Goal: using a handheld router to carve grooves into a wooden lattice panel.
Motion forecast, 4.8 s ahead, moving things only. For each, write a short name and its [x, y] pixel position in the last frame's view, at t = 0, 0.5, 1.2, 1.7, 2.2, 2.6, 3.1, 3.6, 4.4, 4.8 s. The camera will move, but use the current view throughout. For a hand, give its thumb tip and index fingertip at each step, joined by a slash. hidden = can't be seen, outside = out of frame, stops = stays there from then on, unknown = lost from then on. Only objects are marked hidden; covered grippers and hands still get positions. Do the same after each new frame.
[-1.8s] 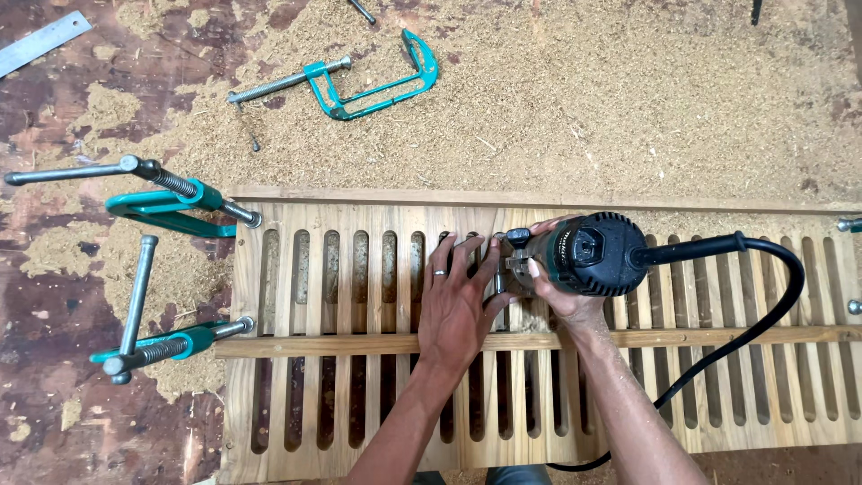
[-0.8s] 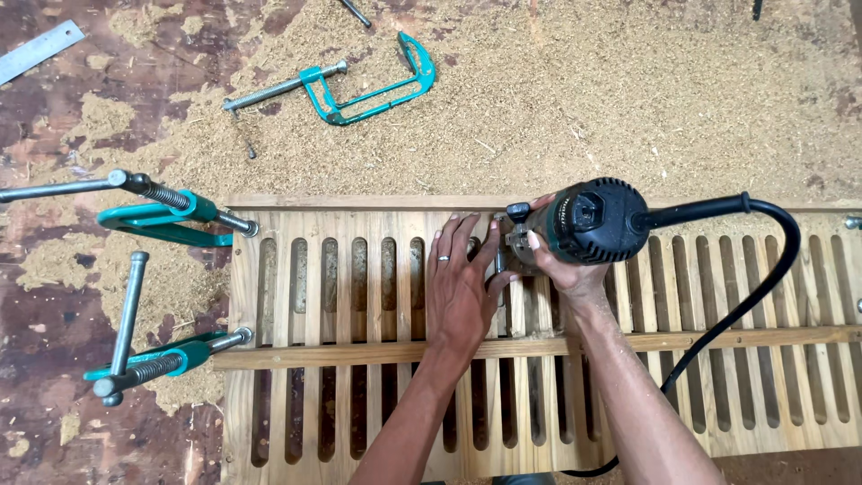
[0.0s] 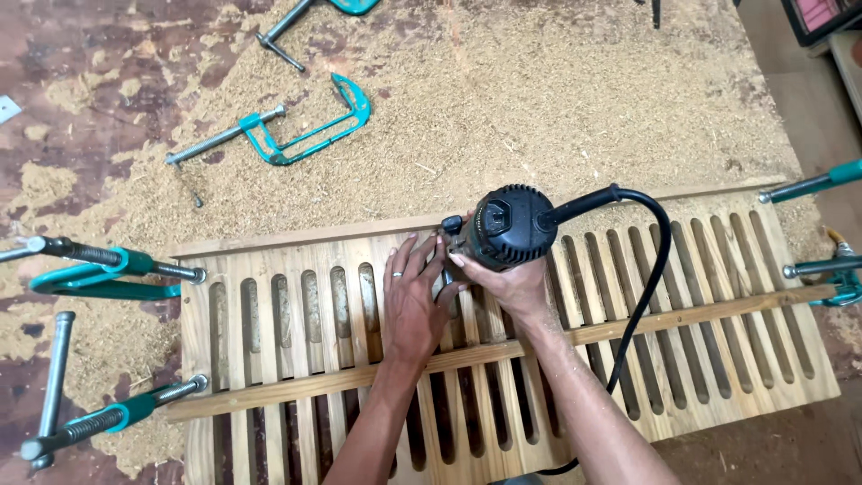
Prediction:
black and teal corded trim router: [501, 230] [507, 231] [504, 247] [508, 277] [500, 268] [505, 272] [507, 274] [503, 266] [513, 259] [512, 263]
left hand: [466, 285]/[445, 243] [470, 286]/[448, 246] [470, 303]/[449, 263] [461, 315]/[452, 285] [453, 314]/[448, 274] [453, 308]/[448, 271] [443, 314]/[445, 276] [512, 373]/[509, 355] [470, 372]/[448, 348] [485, 379]/[447, 269]
right hand: [453, 262]/[475, 223] [459, 258]/[486, 214] [467, 277]/[503, 236] [463, 304]/[503, 261] [452, 295]/[489, 261] [475, 319]/[505, 267] [453, 295]/[500, 265] [457, 301]/[511, 254] [462, 313]/[500, 268] [459, 298]/[492, 264]

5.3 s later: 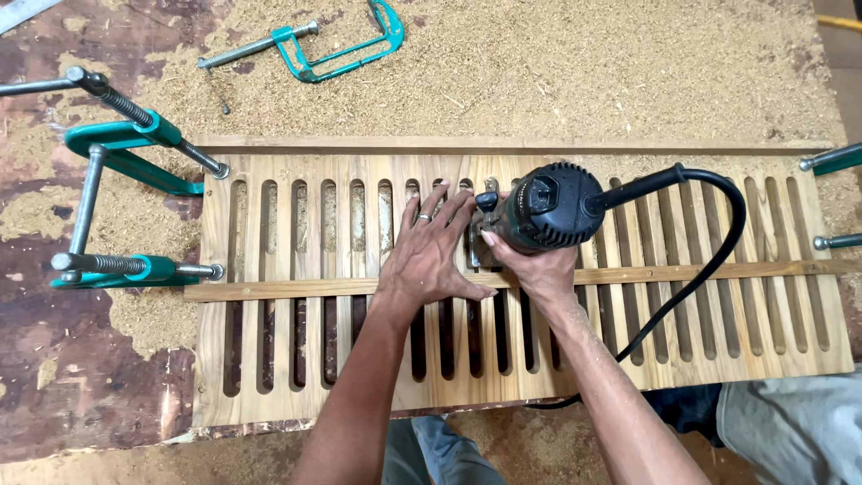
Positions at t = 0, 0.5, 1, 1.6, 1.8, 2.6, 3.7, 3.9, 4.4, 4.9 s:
black and teal corded trim router: [541, 212] [543, 209] [541, 223] [541, 228] [545, 230] [542, 216] [542, 191] [546, 213] [545, 229] [544, 231]
left hand: [492, 301]/[475, 206] [494, 300]/[475, 203] [495, 298]/[473, 212] [489, 315]/[469, 219] [490, 309]/[470, 216] [497, 310]/[462, 194] [508, 307]/[466, 190] [513, 296]/[465, 184] [449, 171]/[512, 184] [453, 181]/[505, 170]
right hand: [481, 234]/[508, 200] [475, 227]/[503, 198] [468, 243]/[508, 204] [485, 261]/[516, 204] [486, 234]/[514, 207] [497, 225]/[525, 191] [498, 199]/[534, 159] [501, 218]/[526, 181] [493, 231]/[520, 193] [494, 231]/[520, 195]

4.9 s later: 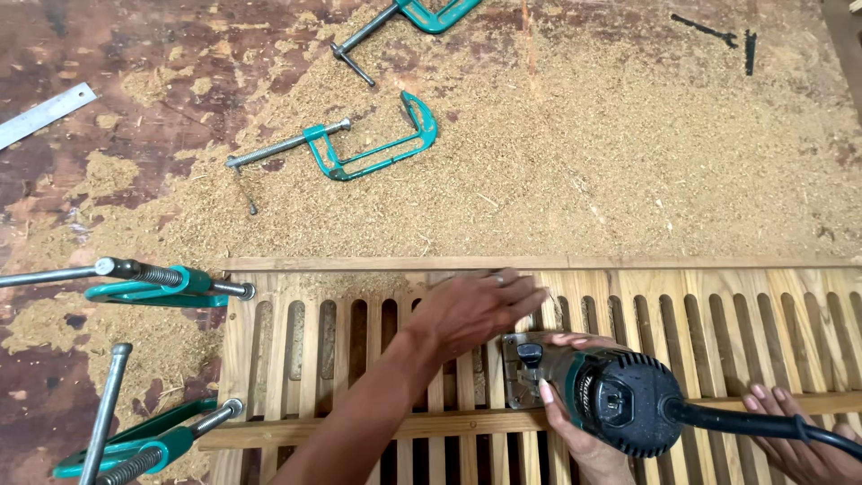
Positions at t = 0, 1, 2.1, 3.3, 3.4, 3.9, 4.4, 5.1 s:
black and teal corded trim router: [603, 395] [602, 369] [598, 297] [600, 375] [594, 374] [586, 311] [595, 292] [600, 337]
left hand: [488, 297]/[546, 290] [508, 371]/[501, 326] [526, 379]/[515, 325] [536, 445]/[514, 344] [539, 445]/[515, 343] [545, 443]/[509, 345] [546, 458]/[513, 332] [540, 443]/[520, 329]
right hand: [543, 383]/[573, 346] [544, 364]/[573, 325] [617, 304]/[574, 267] [538, 379]/[561, 350] [534, 377]/[558, 348] [533, 319]/[558, 298] [540, 299]/[559, 283] [544, 340]/[561, 325]

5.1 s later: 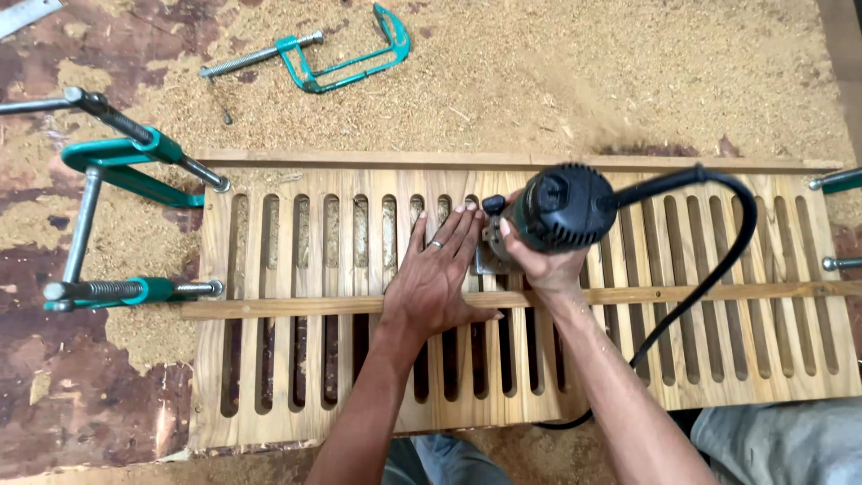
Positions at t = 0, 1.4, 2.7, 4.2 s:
black and teal corded trim router: [550, 214] [534, 153] [568, 174] [579, 208]
left hand: [497, 321]/[480, 220] [511, 297]/[477, 216] [531, 271]/[504, 223] [518, 269]/[502, 224]
right hand: [499, 222]/[515, 206] [492, 143]/[511, 136] [528, 186]/[558, 146] [521, 215]/[543, 191]

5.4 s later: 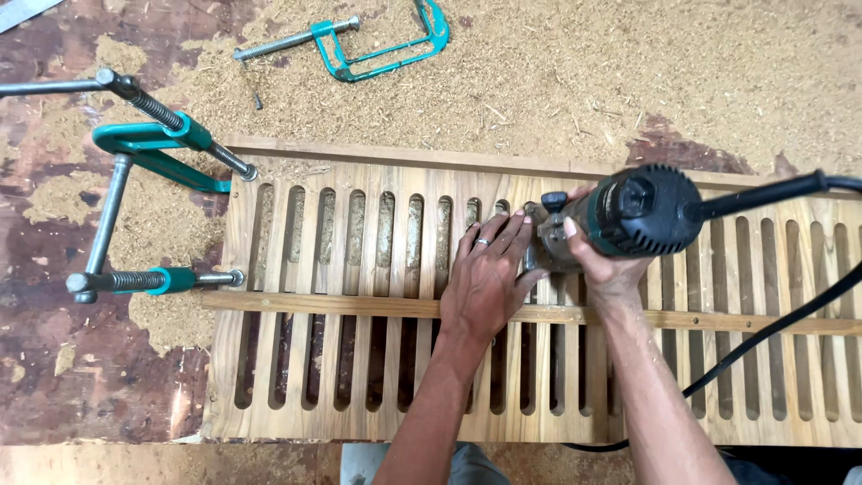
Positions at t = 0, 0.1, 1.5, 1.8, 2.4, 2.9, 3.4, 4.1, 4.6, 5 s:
black and teal corded trim router: [621, 217] [624, 222] [628, 184] [630, 188] [634, 185] [632, 200] [634, 242] [631, 224] [625, 252] [627, 223]
left hand: [546, 275]/[530, 226] [547, 275]/[532, 226] [539, 241]/[532, 209] [539, 246]/[533, 218] [553, 253]/[539, 214] [550, 261]/[540, 225] [565, 335]/[538, 257] [542, 306]/[542, 244] [563, 331]/[539, 269] [578, 342]/[569, 305]
right hand: [558, 220]/[587, 194] [558, 224]/[586, 198] [560, 191]/[591, 163] [559, 191]/[597, 160] [565, 187]/[599, 160] [566, 198]/[595, 178] [562, 236]/[592, 214] [559, 224]/[596, 196] [559, 249]/[590, 223] [559, 231]/[587, 202]

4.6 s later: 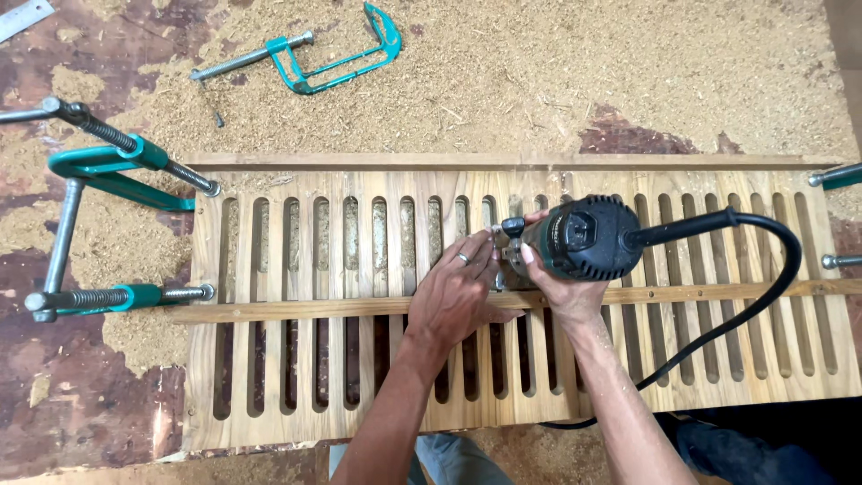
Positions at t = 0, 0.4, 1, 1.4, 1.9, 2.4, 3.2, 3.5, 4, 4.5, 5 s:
black and teal corded trim router: [574, 241] [571, 213] [570, 221] [566, 245] [571, 251] [568, 252] [566, 188] [569, 212] [571, 230] [566, 176] [571, 171]
left hand: [525, 321]/[500, 264] [540, 330]/[531, 296] [500, 322]/[477, 245] [508, 319]/[495, 226] [516, 322]/[494, 230] [498, 310]/[494, 230] [520, 329]/[489, 223] [524, 324]/[485, 216] [523, 323]/[487, 228] [525, 319]/[490, 227] [525, 323]/[495, 226]
right hand: [514, 243]/[539, 216] [511, 226]/[534, 197] [510, 231]/[535, 202] [508, 248]/[534, 221] [508, 249]/[536, 225] [500, 261]/[540, 225] [505, 200]/[547, 168] [503, 221]/[551, 185] [509, 240]/[560, 201] [512, 193]/[562, 158] [513, 189]/[553, 159]

